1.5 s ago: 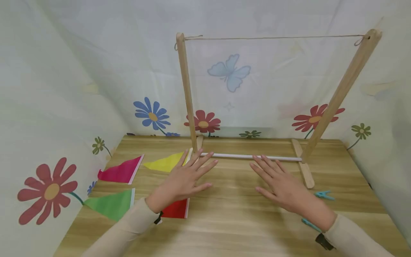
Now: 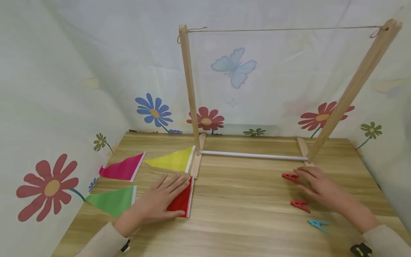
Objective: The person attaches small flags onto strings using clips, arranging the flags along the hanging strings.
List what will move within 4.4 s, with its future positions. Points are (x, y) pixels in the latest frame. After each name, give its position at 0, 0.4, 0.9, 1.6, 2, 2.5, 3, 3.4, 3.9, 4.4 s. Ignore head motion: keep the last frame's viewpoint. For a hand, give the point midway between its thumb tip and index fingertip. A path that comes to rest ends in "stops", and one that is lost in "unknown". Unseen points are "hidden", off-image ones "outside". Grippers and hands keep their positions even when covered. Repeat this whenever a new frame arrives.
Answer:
red triangular flag: (181, 202) (181, 202) (182, 201) (173, 194) (174, 192) (175, 191) (175, 191) (183, 185) (188, 188) (192, 182)
red clothespin: (291, 178) (291, 178) (291, 178) (291, 178) (290, 176) (290, 175) (291, 174) (292, 172) (292, 168) (292, 164)
left hand: (184, 196) (184, 201) (188, 199) (185, 195) (187, 196) (188, 195) (188, 193) (186, 187) (186, 183) (190, 178)
right hand: (289, 178) (288, 178) (288, 179) (287, 178) (287, 178) (287, 174) (288, 175) (289, 174) (288, 169) (288, 167)

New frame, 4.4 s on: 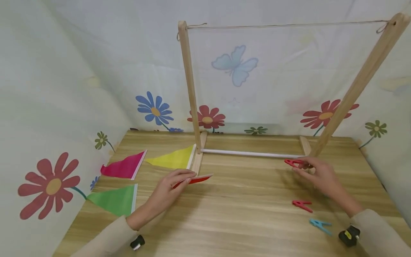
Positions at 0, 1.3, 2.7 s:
red triangular flag: (192, 181) (217, 152) (244, 116)
red clothespin: (294, 163) (301, 136) (314, 99)
left hand: (190, 177) (212, 148) (244, 109)
right hand: (289, 166) (294, 138) (310, 105)

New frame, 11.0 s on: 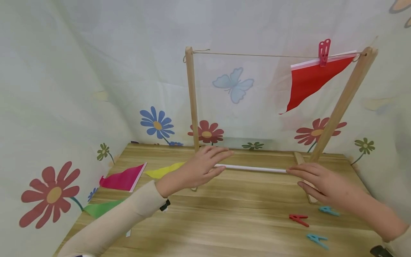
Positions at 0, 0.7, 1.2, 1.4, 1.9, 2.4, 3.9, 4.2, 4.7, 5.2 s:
green triangular flag: (103, 210) (103, 210) (103, 210) (103, 210) (103, 210) (103, 210) (103, 210) (141, 194) (144, 191) (146, 189)
red clothespin: (299, 219) (299, 219) (299, 219) (299, 219) (299, 219) (299, 219) (299, 219) (299, 219) (299, 219) (297, 210)
left hand: (225, 159) (217, 174) (202, 178) (193, 180) (167, 189) (142, 205) (145, 210) (145, 209) (146, 204) (145, 204)
right hand: (285, 177) (284, 197) (284, 204) (286, 209) (289, 213) (290, 213) (295, 210) stops

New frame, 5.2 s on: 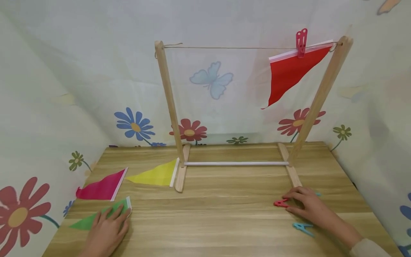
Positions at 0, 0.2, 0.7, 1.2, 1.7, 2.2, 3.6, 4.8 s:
green triangular flag: (108, 214) (108, 214) (121, 202) (138, 199) (159, 193) (171, 189) (200, 189) (209, 188)
red clothespin: (282, 203) (281, 202) (282, 201) (282, 197) (281, 194) (280, 188) (267, 170) (261, 158)
left hand: (128, 212) (128, 214) (127, 211) (136, 198) (150, 183) (157, 175) (183, 163) (194, 162)
right hand: (278, 201) (278, 202) (277, 200) (276, 197) (276, 194) (275, 188) (263, 170) (258, 159)

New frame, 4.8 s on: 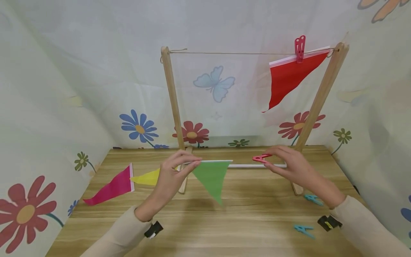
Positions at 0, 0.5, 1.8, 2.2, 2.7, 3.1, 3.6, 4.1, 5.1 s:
green triangular flag: (213, 177) (216, 175) (218, 173) (222, 171) (225, 168) (226, 165) (226, 160) (224, 154) (229, 133)
red clothespin: (261, 158) (258, 155) (253, 141) (257, 134) (256, 130) (255, 126) (255, 124) (253, 122) (250, 109)
left hand: (196, 162) (199, 160) (199, 157) (202, 154) (205, 151) (206, 146) (206, 142) (205, 134) (211, 114)
right hand: (259, 160) (255, 156) (252, 142) (254, 137) (254, 133) (253, 129) (254, 127) (251, 125) (248, 111)

